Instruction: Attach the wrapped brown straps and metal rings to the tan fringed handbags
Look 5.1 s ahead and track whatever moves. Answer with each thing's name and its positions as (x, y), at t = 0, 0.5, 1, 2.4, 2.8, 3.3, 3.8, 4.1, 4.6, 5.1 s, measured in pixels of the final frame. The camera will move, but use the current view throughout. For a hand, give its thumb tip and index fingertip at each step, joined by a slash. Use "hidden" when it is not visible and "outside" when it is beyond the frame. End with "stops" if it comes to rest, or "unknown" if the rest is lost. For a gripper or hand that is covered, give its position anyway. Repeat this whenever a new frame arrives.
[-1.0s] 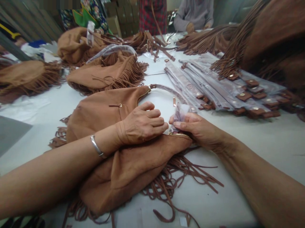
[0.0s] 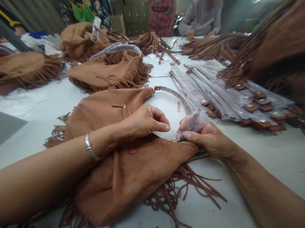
left hand: (171, 130)/(169, 130) (178, 134)/(177, 136) (191, 138)/(179, 136) (183, 121)/(181, 126) (176, 117)/(177, 127) (176, 121)/(174, 127) (175, 120)/(173, 124) (182, 113)/(173, 126) (174, 134)/(170, 136) (173, 135)/(173, 137)
right hand: (183, 133)/(182, 127) (182, 132)/(181, 128) (181, 126)/(180, 127) (181, 135)/(180, 137) (180, 134)/(174, 136) (174, 133)/(175, 138) (176, 132)/(174, 134) (177, 138)/(178, 143) (178, 136)/(179, 143) (178, 135)/(177, 142)

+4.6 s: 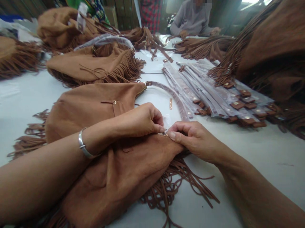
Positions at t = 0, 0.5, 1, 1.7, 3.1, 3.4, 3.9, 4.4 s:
left hand: (165, 131)/(161, 133) (164, 132)/(164, 134) (162, 132)/(159, 136) (162, 132)/(162, 135) (161, 135)/(169, 133) (159, 134)/(169, 134) (160, 132)/(167, 132) (158, 131)/(164, 129)

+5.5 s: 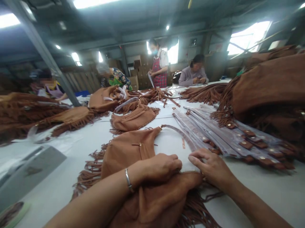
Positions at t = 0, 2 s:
tan fringed handbag: (141, 177) (132, 117)
plastic-wrapped brown strap: (183, 134) (125, 98)
left hand: (176, 172)/(180, 172) (162, 155)/(161, 146)
right hand: (190, 157)/(190, 160) (209, 157)/(207, 158)

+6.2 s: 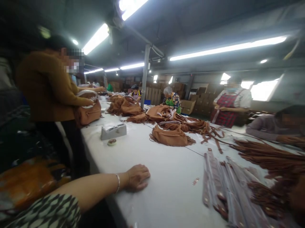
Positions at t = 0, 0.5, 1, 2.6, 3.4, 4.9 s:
tan fringed handbag: hidden hidden (155, 188) (158, 176) (168, 185) (165, 187)
plastic-wrapped brown strap: hidden hidden hidden (197, 197) outside outside

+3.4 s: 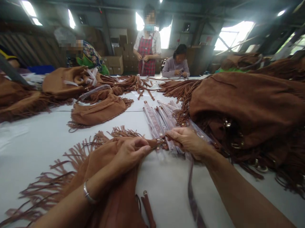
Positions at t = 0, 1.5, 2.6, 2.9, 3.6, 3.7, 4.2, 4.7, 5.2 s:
tan fringed handbag: (110, 184) (109, 187) (107, 193) stops
plastic-wrapped brown strap: (191, 181) (194, 188) (187, 194) (188, 194) (194, 193) (195, 193) (192, 194) stops
left hand: (151, 146)/(149, 147) (160, 159)/(157, 158) (160, 160)/(155, 160) (163, 165)/(158, 161) (161, 162)/(159, 157) (160, 161)/(159, 157) (159, 163)/(160, 160) stops
right hand: (166, 130)/(168, 140) (164, 157)/(167, 165) (163, 153)/(165, 159) (162, 156)/(166, 160) (166, 160)/(165, 167) (166, 162)/(165, 168) (163, 168)/(165, 174) (162, 168)/(162, 173) (162, 166)/(162, 172)

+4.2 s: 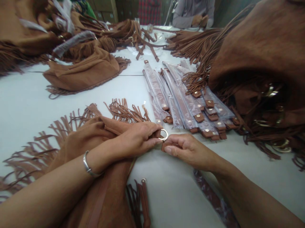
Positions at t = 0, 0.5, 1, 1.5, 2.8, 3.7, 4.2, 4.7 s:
tan fringed handbag: (91, 172) (92, 173) (92, 173) (93, 173) (91, 172) (93, 176) (90, 181) (91, 177)
plastic-wrapped brown strap: (203, 182) (200, 183) (201, 183) (200, 184) (199, 183) (219, 194) (233, 169) (227, 155)
left hand: (160, 140)/(162, 136) (159, 141)/(161, 137) (158, 139)/(161, 136) (158, 140)/(161, 135) (162, 141)/(156, 140) (163, 145)/(157, 143) (159, 148)/(157, 147) (163, 147)/(159, 144)
right hand: (165, 147)/(167, 153) (164, 147)/(163, 153) (164, 145)/(163, 151) (163, 146)/(164, 153) (166, 139)/(172, 147) (173, 143)/(171, 144) (164, 145)/(169, 153) (172, 141)/(176, 145)

